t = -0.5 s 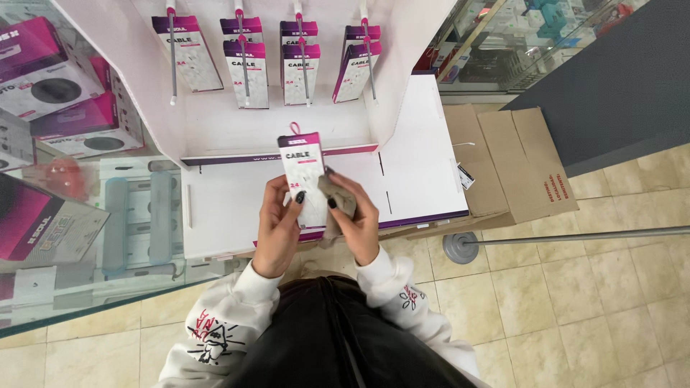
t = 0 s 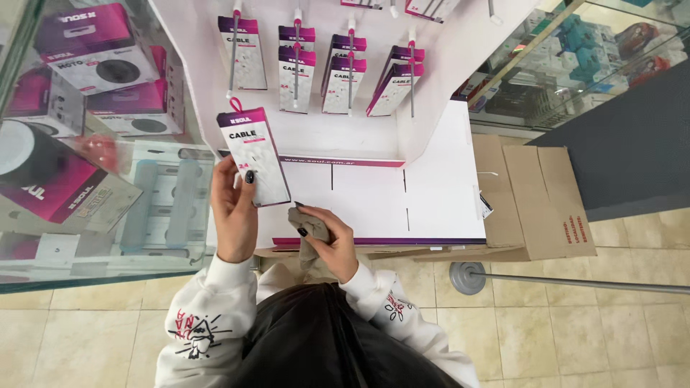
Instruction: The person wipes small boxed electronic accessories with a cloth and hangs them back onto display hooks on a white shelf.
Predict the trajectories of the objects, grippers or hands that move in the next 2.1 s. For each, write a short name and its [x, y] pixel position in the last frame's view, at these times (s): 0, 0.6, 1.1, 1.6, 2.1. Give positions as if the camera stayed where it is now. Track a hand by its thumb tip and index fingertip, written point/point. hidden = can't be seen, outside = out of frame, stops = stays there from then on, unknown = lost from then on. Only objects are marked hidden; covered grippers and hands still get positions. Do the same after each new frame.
white and magenta cable box: [254, 157] [245, 99] [246, 72] stops
gray-brown cloth: [309, 234] [316, 240] [368, 231] [441, 206] [455, 196]
left hand: [250, 177]/[240, 157] [240, 110]/[236, 93] [240, 83]/[227, 66] [289, 125]/[277, 102] [322, 98]/[310, 65]
right hand: [301, 230]/[304, 204] [312, 235]/[310, 214] [369, 227]/[371, 208] [434, 207]/[450, 188] [413, 201]/[426, 182]

